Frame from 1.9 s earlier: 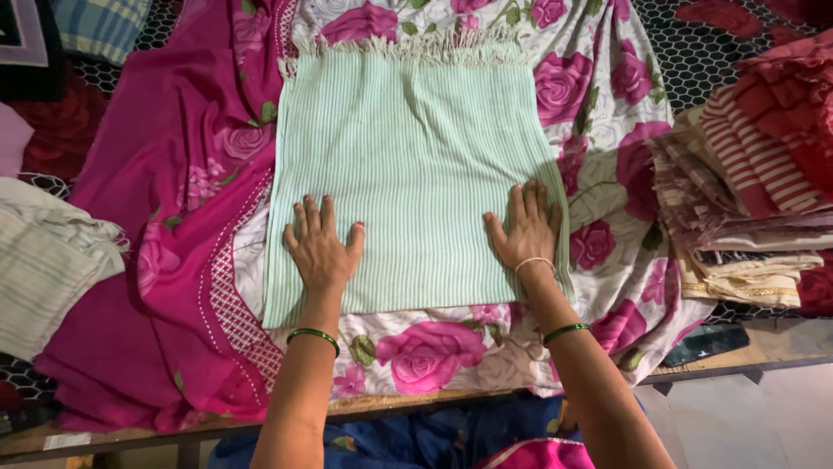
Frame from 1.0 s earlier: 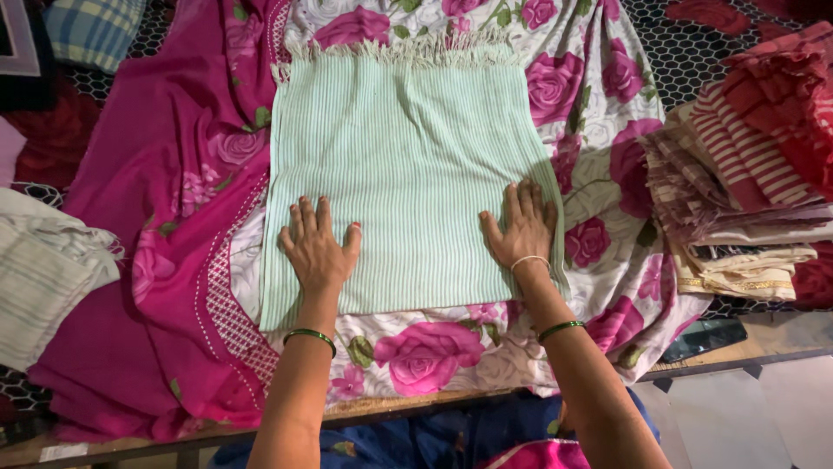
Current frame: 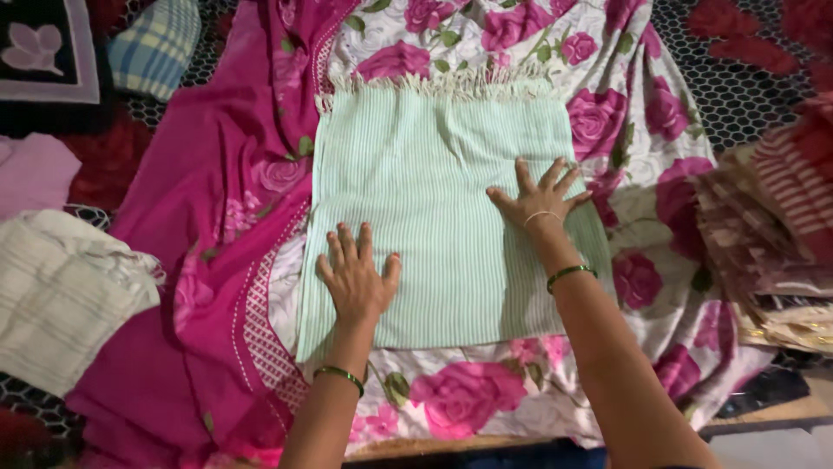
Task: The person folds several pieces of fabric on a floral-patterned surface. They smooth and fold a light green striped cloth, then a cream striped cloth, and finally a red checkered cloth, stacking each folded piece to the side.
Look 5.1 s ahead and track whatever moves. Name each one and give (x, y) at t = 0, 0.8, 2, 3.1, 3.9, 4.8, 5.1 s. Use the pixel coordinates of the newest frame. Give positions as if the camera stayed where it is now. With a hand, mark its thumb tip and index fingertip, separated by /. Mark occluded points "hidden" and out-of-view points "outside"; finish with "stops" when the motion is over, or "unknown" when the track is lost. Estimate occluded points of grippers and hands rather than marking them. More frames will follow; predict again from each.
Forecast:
light green striped fringed cloth: (449, 215) (449, 215) (450, 223) (462, 276) (452, 270) (459, 265) (462, 270)
left hand: (393, 255)/(361, 224) (390, 256)/(360, 224) (390, 251)/(359, 218) (354, 272)/(330, 234) (322, 204)/(317, 200) (306, 251)/(275, 226) (377, 321)/(362, 325)
right hand: (490, 192)/(523, 160) (362, 184)/(362, 149) (506, 146)/(514, 133) (592, 300)/(570, 284) (575, 191)/(595, 190) (552, 279)/(563, 246) (577, 338)/(597, 325)

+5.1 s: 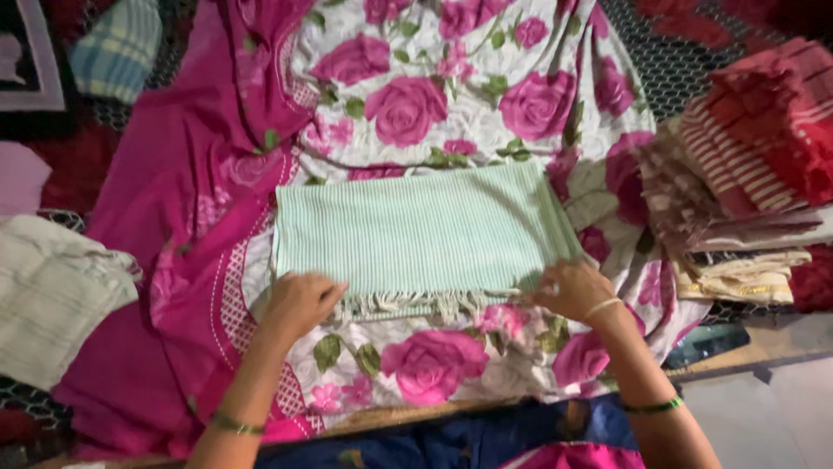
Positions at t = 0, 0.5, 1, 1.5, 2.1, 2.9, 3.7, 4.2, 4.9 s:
light green striped fringed cloth: (423, 240) (419, 232) (419, 232) (419, 232) (419, 232) (479, 226) (489, 222) (485, 226) (460, 158)
left hand: (344, 289)/(330, 294) (393, 213)/(383, 187) (343, 197)/(319, 172) (333, 182)/(311, 160) (315, 241)/(281, 221) (457, 204)/(437, 167) (550, 209)/(519, 182) (446, 184)/(413, 151) (404, 88)/(378, 54)
right hand: (528, 295)/(547, 284) (396, 226)/(395, 195) (490, 186)/(515, 155) (495, 172)/(513, 146) (488, 195)/(511, 162) (552, 272)/(565, 249) (535, 274)/(549, 242) (531, 271)/(549, 244) (545, 159)/(545, 122)

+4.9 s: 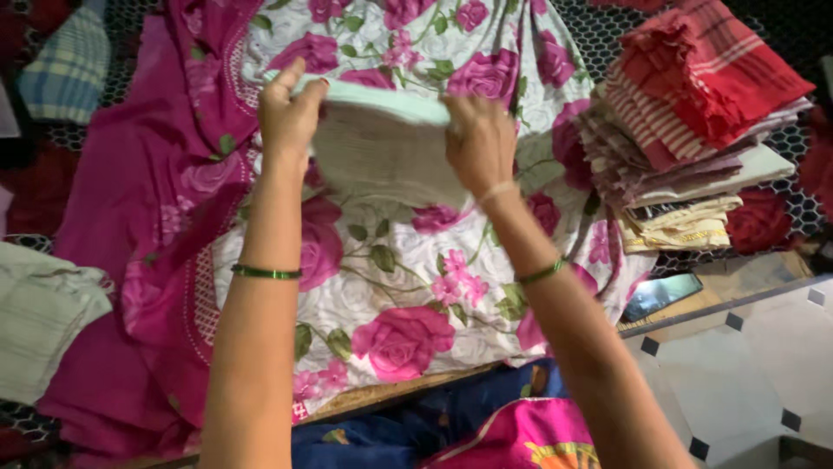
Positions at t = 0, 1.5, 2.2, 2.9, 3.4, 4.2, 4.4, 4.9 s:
light green striped fringed cloth: (387, 141) (377, 238) (377, 238) (377, 238) (377, 238) (350, 221) (360, 169) (336, 219)
left hand: (324, 82)/(301, 57) (366, 204)/(327, 172) (357, 193)/(321, 168) (351, 191)/(320, 168) (348, 191)/(318, 169) (388, 245)/(390, 228) (362, 159)/(351, 160) (297, 274)/(297, 277)
right hand: (453, 130)/(445, 97) (373, 181)/(406, 154) (417, 211)/(443, 183) (417, 207)/(442, 181) (417, 206)/(441, 183) (435, 213)/(441, 199) (431, 225)/(415, 227) (395, 251)/(409, 210)

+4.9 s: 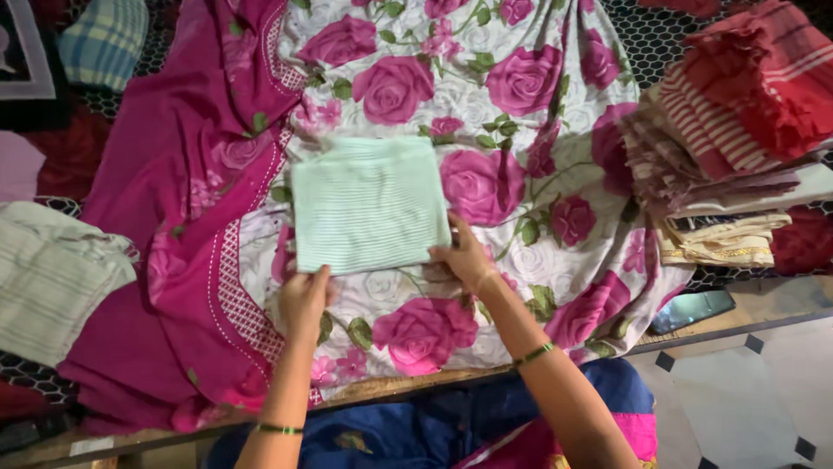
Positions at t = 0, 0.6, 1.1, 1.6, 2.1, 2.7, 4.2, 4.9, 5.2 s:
light green striped fringed cloth: (370, 206) (359, 197) (359, 197) (366, 200) (366, 194) (381, 226) (361, 228) (306, 210) (212, 251)
left hand: (325, 261)/(325, 263) (347, 206)/(330, 179) (363, 206)/(327, 179) (365, 207)/(329, 178) (345, 211)/(297, 180) (360, 228)/(360, 193) (327, 214)/(317, 208) (250, 218)/(241, 205) (194, 301)/(170, 298)
right hand: (429, 244)/(446, 201) (361, 201)/(363, 172) (406, 144)/(417, 124) (414, 165)/(418, 169) (414, 196)/(408, 181) (443, 237)/(432, 228) (391, 217)/(392, 209) (463, 206)/(462, 195) (451, 208)/(449, 203)

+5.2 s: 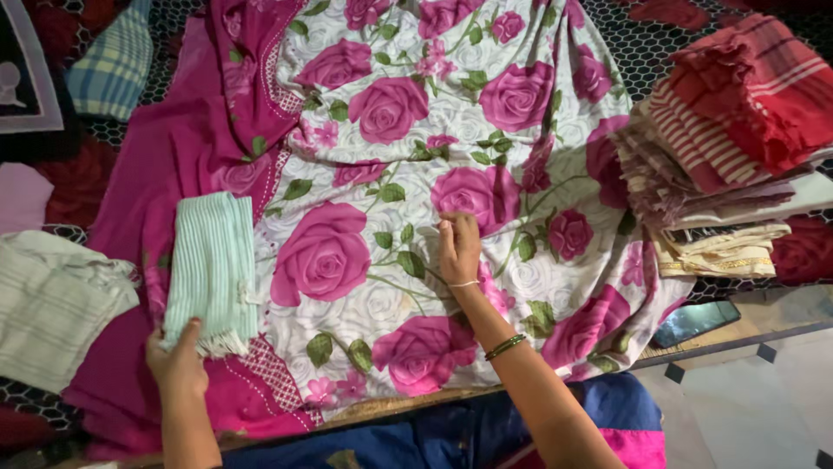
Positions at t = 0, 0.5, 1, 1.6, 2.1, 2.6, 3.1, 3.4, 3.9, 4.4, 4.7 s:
cream striped cloth: (55, 305) (55, 305) (55, 305) (96, 174) (438, 174) (410, 188) (420, 202) (427, 200) (415, 210) (417, 206) (422, 202)
left hand: (196, 321)/(173, 318) (205, 333)/(184, 324) (122, 339)/(67, 320) (115, 282)/(88, 260) (447, 236)/(433, 199) (352, 204)/(358, 199) (344, 245)/(316, 219) (336, 240)/(335, 230) (347, 242)/(340, 234) (333, 245)/(333, 234) (364, 238)/(341, 225)
right hand: (447, 223)/(444, 218) (442, 222)/(438, 223) (439, 223)/(436, 226) (442, 227)/(444, 223) (470, 196)/(460, 204) (468, 203)/(461, 210) (531, 210)/(538, 201) (389, 239)/(399, 217) (423, 214)/(436, 185) (381, 264)/(377, 230) (388, 209)/(389, 221)

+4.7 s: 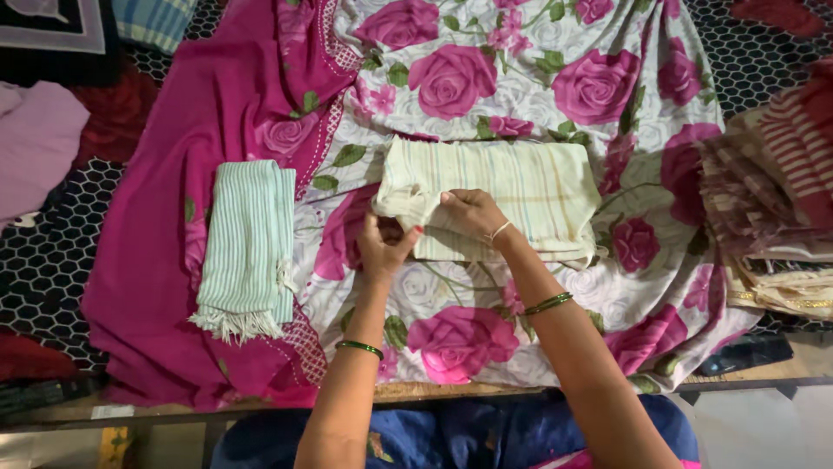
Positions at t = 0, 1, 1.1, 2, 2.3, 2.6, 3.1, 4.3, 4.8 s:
cream striped cloth: (492, 201) (528, 173) (507, 194) (554, 221) (498, 212) (491, 216) stops
left hand: (418, 228)/(394, 209) (335, 54)/(350, 20) (327, 10)/outside (240, 61)/(199, 46) (348, 78)/(336, 52) (415, 218)/(396, 183) (364, 236)/(338, 207) (358, 235)/(338, 206) (358, 235)/(338, 206)
right hand: (445, 200)/(442, 211) (718, 134)/(747, 101) (670, 217)/(688, 202) outside (670, 94)/(674, 94) (488, 234)/(496, 194) (640, 223)/(670, 199) (660, 224)/(681, 204) (666, 223)/(684, 204)

